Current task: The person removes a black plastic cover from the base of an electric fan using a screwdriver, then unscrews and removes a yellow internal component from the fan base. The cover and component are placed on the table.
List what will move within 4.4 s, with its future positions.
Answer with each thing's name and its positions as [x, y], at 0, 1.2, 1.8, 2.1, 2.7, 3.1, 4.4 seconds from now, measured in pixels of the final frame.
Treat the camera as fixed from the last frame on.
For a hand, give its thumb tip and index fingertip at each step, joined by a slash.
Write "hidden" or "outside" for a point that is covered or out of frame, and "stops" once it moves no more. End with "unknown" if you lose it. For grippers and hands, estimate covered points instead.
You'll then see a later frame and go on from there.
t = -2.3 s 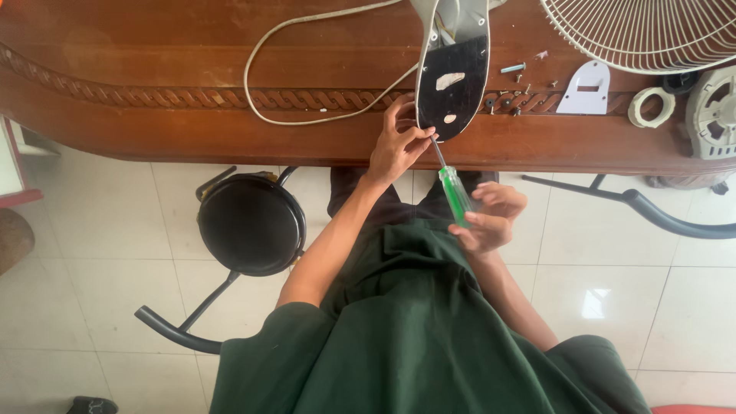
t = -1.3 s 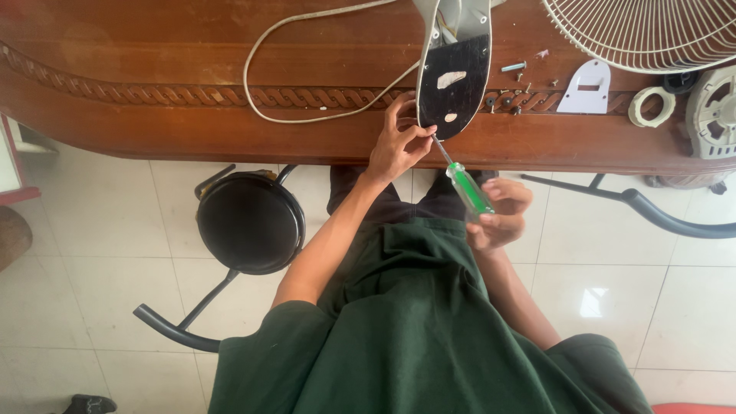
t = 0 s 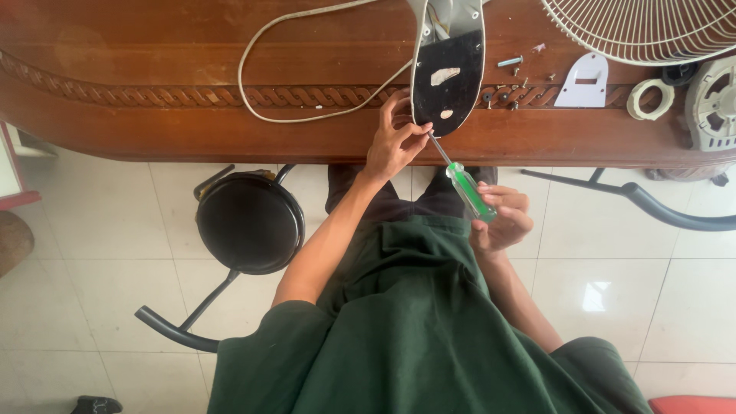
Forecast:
green-handled screwdriver: [460, 179] [469, 171] [528, 142] [539, 135] [532, 133] [532, 133] [527, 118]
left hand: [431, 134]/[426, 131] [433, 135]/[430, 126] [436, 133]/[435, 126] [438, 132]/[433, 127] [443, 133]/[436, 126] [446, 135]/[440, 131] [440, 132]/[440, 120]
right hand: [476, 224]/[503, 206] [502, 214]/[509, 200] [575, 148]/[601, 138] [585, 132]/[597, 125] [568, 126]/[585, 122] [565, 130]/[582, 125] [448, 122]/[483, 90]

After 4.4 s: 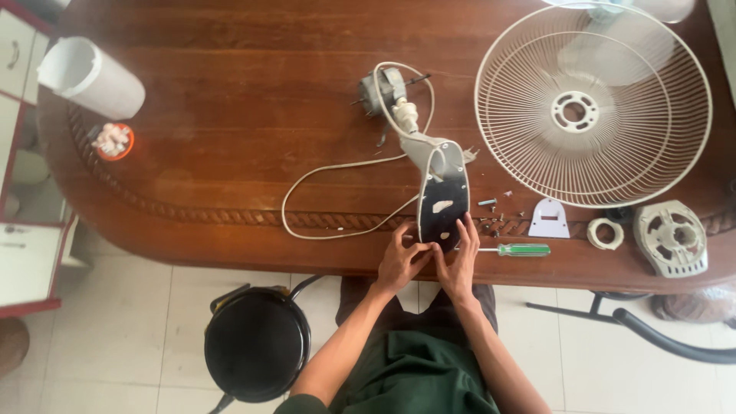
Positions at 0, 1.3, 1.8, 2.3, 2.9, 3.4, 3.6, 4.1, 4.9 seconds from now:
right hand: [437, 245]/[461, 222] [435, 243]/[446, 227] [438, 245]/[441, 233] [431, 254]/[436, 247] stops

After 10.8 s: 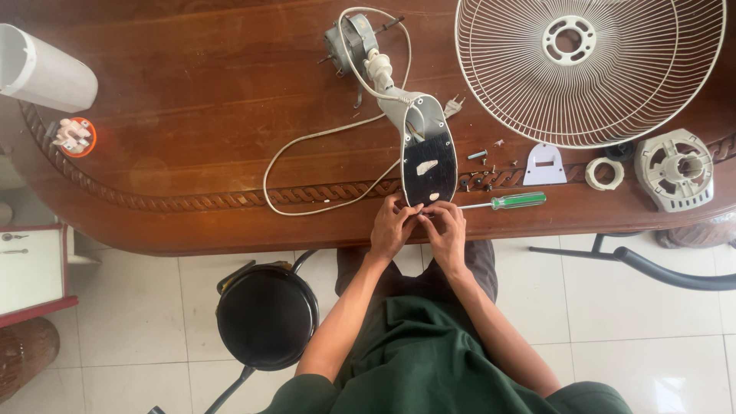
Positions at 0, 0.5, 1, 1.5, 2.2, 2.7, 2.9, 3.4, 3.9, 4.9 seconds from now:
black plastic cover: [429, 170] [429, 170] [429, 170] [429, 170] [429, 170] [429, 170] [429, 170] [429, 170] [429, 170] [394, 179]
small dark screw: [420, 212] [421, 212] [442, 215] [462, 192] [466, 191] [466, 191] [466, 191] hidden hidden hidden
left hand: [421, 217]/[419, 205] [422, 216]/[420, 206] [420, 221]/[413, 211] [417, 216]/[410, 206] [413, 213]/[408, 202] [404, 211]/[404, 199] [401, 210]/[401, 198] [407, 211]/[406, 196] [401, 208]/[394, 198] [384, 197]/[374, 178]
right hand: [421, 218]/[426, 211] [422, 217]/[425, 212] [441, 216]/[445, 211] [462, 197]/[466, 190] [487, 211]/[474, 201] outside outside [461, 179]/[459, 171] [441, 183]/[450, 163] [415, 183]/[423, 157]

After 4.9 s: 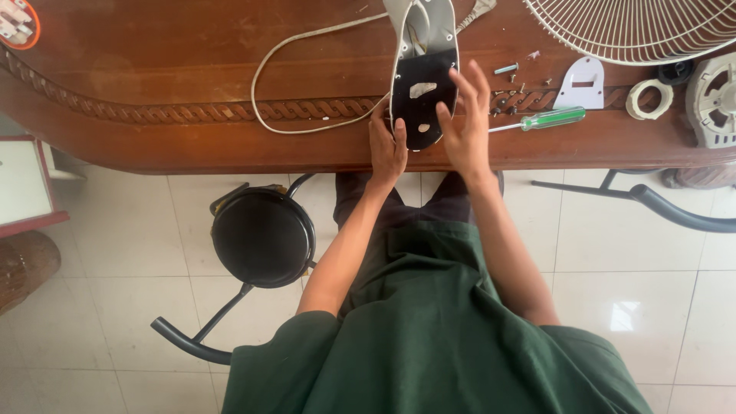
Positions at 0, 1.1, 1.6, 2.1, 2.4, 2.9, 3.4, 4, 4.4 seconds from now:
black plastic cover: [424, 97] [441, 113] [473, 130] [465, 174] [466, 175] [462, 170] [462, 168] [469, 162] [460, 178]
left hand: [401, 121]/[388, 98] [396, 123]/[386, 98] [398, 125]/[383, 100] [400, 165]/[396, 136] [445, 182]/[448, 176] [438, 176]/[437, 172] [437, 177]/[437, 162] [471, 226]/[477, 183] [469, 185]/[469, 140]
right hand: [439, 105]/[453, 71] [452, 103]/[466, 81] [504, 125]/[518, 110] [503, 160]/[509, 146] [496, 162]/[502, 149] [480, 170]/[481, 160] [481, 167]/[481, 155] [498, 172]/[466, 157] [475, 185]/[442, 167]

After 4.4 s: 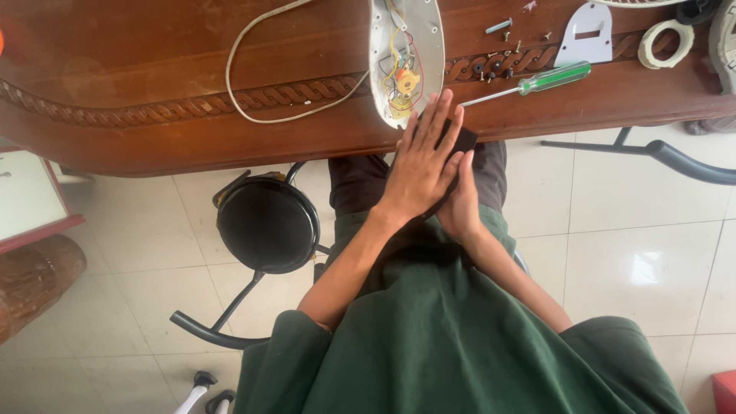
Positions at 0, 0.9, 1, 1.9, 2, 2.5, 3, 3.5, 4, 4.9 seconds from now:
green-handled screwdriver: [530, 85] [530, 85] [530, 85] [530, 85] [530, 85] [530, 85] [530, 85] [530, 85] [530, 85] [534, 102]
black plastic cover: [451, 149] [436, 118] [424, 110] [416, 144] [423, 139] [443, 125] [443, 128] [483, 120] [558, 120] [596, 58]
left hand: [461, 156]/[458, 107] [453, 176]/[423, 116] [440, 169]/[417, 115] [435, 176]/[419, 123] [438, 174]/[426, 122] [450, 178]/[434, 122] [411, 151]/[434, 144] [457, 140]/[458, 122] [495, 144]/[502, 129] [504, 113]/[523, 92]
right hand: [471, 155]/[436, 138] [480, 155]/[462, 133] [460, 153]/[437, 148] [445, 164]/[446, 136] [444, 163]/[441, 140] [457, 157]/[450, 141] [461, 148]/[477, 113] [504, 148]/[528, 121] [555, 160]/[583, 143] [598, 91]/[621, 79]

